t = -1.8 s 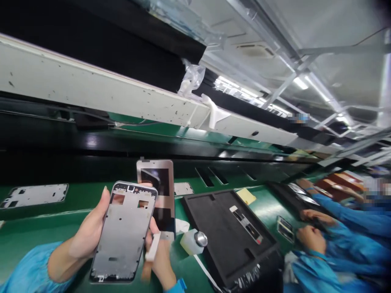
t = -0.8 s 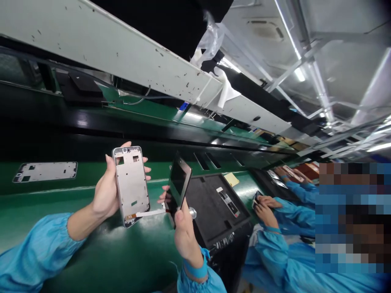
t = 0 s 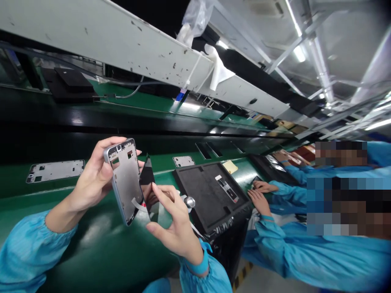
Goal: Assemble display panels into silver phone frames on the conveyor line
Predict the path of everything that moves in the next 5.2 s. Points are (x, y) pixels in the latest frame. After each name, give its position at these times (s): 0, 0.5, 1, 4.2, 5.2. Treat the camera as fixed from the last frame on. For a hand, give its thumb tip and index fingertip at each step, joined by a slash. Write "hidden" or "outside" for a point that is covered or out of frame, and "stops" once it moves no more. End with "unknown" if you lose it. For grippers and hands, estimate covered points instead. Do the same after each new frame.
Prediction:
silver phone frame: (126, 181) (128, 187) (125, 190) (170, 150) hidden
display panel with flex cable: (148, 187) (143, 179) (134, 182) (170, 150) hidden
silver phone frame: (184, 161) (184, 161) (184, 161) (184, 161) (280, 141)
left hand: (108, 162)/(125, 141) (127, 169)/(133, 149) (132, 171)/(135, 152) (177, 133)/(171, 131) (214, 147)/(214, 140)
right hand: (146, 229)/(152, 183) (137, 224)/(147, 181) (128, 223)/(136, 177) (230, 186)/(235, 185) (229, 186)/(238, 190)

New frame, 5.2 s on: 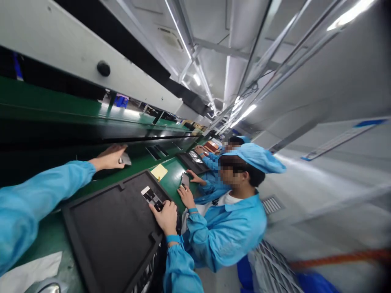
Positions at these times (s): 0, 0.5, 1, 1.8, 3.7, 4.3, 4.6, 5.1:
silver phone frame: (125, 159) (54, 196) hidden hidden hidden hidden hidden hidden
display panel with flex cable: (153, 200) (152, 207) (148, 221) hidden hidden hidden hidden hidden

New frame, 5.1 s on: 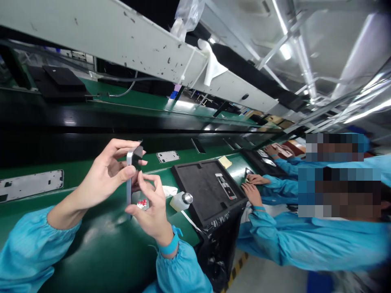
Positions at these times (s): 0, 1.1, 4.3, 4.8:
silver phone frame: (131, 181) (126, 180) (178, 147) (178, 147)
display panel with flex cable: (137, 175) (127, 178) (178, 147) (178, 147)
silver phone frame: (167, 156) (167, 156) (174, 152) (143, 162)
display panel with flex cable: (225, 186) (225, 186) (236, 184) (233, 185)
left hand: (138, 165)/(140, 145) (94, 132)/(125, 139) (182, 139)/(166, 127) (138, 134)/(144, 135)
right hand: (122, 208)/(134, 171) (150, 204)/(133, 224) (231, 188)/(236, 190) unknown

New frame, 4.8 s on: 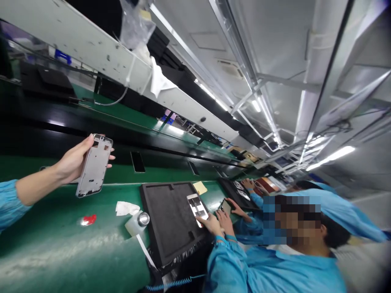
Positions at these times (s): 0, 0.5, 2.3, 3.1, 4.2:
silver phone frame: (95, 165) (59, 212) hidden (93, 221) (93, 196)
display panel with flex cable: (185, 205) (168, 192) (102, 190) (105, 189) (107, 168)
left hand: (95, 134)/(107, 139) (40, 187)/(96, 182) unknown

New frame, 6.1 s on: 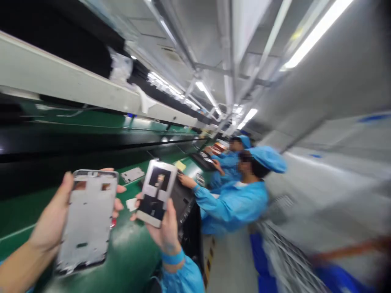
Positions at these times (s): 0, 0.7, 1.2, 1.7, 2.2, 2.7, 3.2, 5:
silver phone frame: (87, 221) (97, 206) (101, 209) (110, 209) (102, 193) (107, 210) (114, 229) (114, 173)
display panel with flex cable: (156, 193) (150, 209) (132, 206) (119, 196) (105, 188) (110, 208) (115, 231) (114, 171)
left hand: (80, 171)/(114, 173) (68, 169)/(99, 161) (86, 192)/(100, 168) (111, 195)/(113, 177) (99, 185)/(103, 164) unknown
right hand: (172, 199)/(144, 197) (140, 248)/(143, 209) (122, 250)/(128, 205) (106, 241)/(118, 196) (95, 224)/(105, 187) (132, 196)/(125, 176) (127, 197)/(123, 215) (155, 202)/(144, 212)

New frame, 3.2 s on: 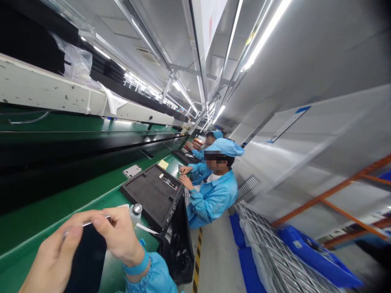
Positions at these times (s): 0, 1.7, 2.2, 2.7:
silver phone frame: (86, 254) (85, 185) (104, 171) (106, 169)
display panel with flex cable: (87, 256) (85, 183) (104, 171) (106, 169)
left hand: (80, 222)/(96, 212) (56, 157)/(79, 158) (103, 155)/(98, 156) (137, 169)/(134, 163)
right hand: (94, 215)/(96, 234) (134, 210)/(124, 222) (169, 180)/(171, 178) unknown

